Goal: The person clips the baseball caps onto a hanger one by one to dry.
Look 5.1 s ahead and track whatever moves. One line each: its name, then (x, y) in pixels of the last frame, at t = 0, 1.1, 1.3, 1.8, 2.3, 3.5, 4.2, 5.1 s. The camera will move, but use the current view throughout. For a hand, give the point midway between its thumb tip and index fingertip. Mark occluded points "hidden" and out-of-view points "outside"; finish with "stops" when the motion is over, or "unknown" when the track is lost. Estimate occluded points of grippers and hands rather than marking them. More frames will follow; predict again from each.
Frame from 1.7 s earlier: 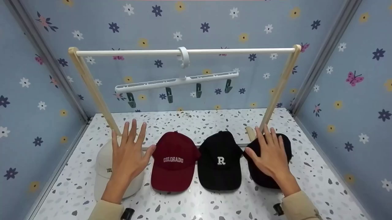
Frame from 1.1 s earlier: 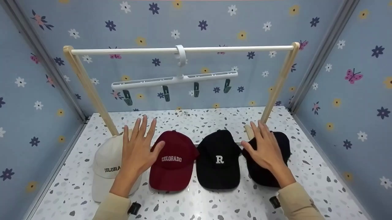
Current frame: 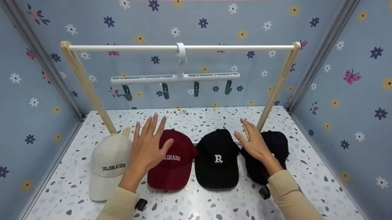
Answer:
black baseball cap with white R: (217, 159) (217, 159) (217, 159) (217, 161) (219, 163) (222, 158) (220, 154) (222, 146)
left hand: (164, 125) (178, 128) (180, 129) (183, 129) (189, 128) (212, 129) (214, 129) (219, 120)
right hand: (233, 122) (221, 127) (221, 126) (222, 129) (225, 130) (224, 129) (227, 128) (233, 121)

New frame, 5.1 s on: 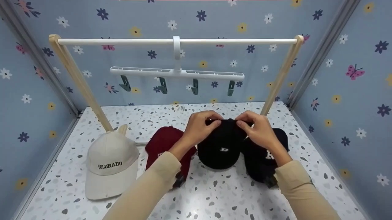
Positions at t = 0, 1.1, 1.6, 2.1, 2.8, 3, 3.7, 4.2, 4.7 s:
black baseball cap with white R: (221, 144) (226, 132) (229, 129) (232, 129) (232, 128) (232, 129) (231, 130) stops
left hand: (218, 117) (221, 103) (219, 97) (227, 84) stops
right hand: (232, 118) (236, 104) (236, 101) (236, 100) (237, 100) (237, 100) (236, 101) (235, 98) (235, 96)

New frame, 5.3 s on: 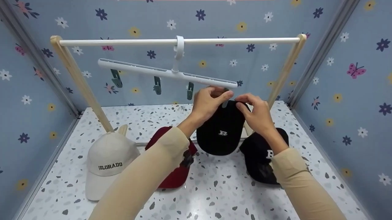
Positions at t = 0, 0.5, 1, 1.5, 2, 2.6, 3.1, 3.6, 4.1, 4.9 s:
black baseball cap with white R: (221, 127) (218, 127) (215, 127) (207, 129) (185, 123) stops
white hanger with green clips: (173, 75) (172, 74) (170, 72) (167, 71) (163, 69) stops
left hand: (225, 90) (222, 91) (219, 95) (213, 98) (204, 99) (178, 107) (166, 115) (162, 121) (160, 123) (159, 126)
right hand: (232, 99) (231, 100) (228, 106) (226, 109) (223, 112) (216, 117) (208, 122) (203, 126) (198, 128) (197, 130)

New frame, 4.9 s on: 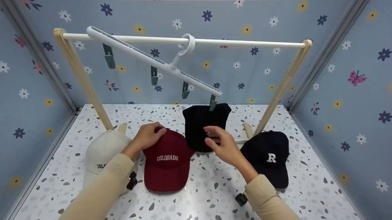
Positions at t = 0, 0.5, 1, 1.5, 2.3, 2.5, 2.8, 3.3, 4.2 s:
red COLORADO baseball cap: (168, 160) (166, 161) (162, 160) (167, 158) (174, 153) (175, 151) (174, 149) (176, 140) (174, 133)
left hand: (161, 126) (158, 126) (157, 124) (167, 126) (169, 127) (169, 125) (169, 119) (171, 110) (172, 102)
right hand: (200, 131) (198, 132) (195, 133) (186, 128) (181, 127) (182, 125) (183, 120) (185, 112) (183, 97)

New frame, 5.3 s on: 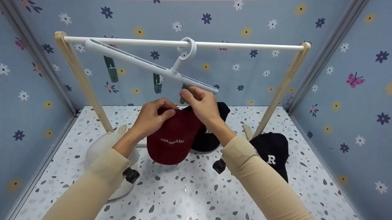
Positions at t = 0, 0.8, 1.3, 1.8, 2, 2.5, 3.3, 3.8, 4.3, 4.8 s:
red COLORADO baseball cap: (173, 136) (172, 138) (174, 138) (177, 137) (179, 137) (181, 134) (182, 132) stops
left hand: (171, 107) (170, 108) (171, 107) (173, 107) (173, 106) (172, 104) (174, 101) (174, 100) stops

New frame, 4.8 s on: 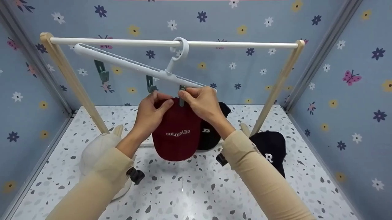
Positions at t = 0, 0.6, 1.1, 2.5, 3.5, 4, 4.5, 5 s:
left hand: (168, 97) (168, 97) (160, 95) (108, 125) (95, 133) (96, 136) (95, 137) (104, 139)
right hand: (175, 92) (175, 89) (182, 97) (184, 127) (174, 140) (173, 141) (172, 141) (170, 141)

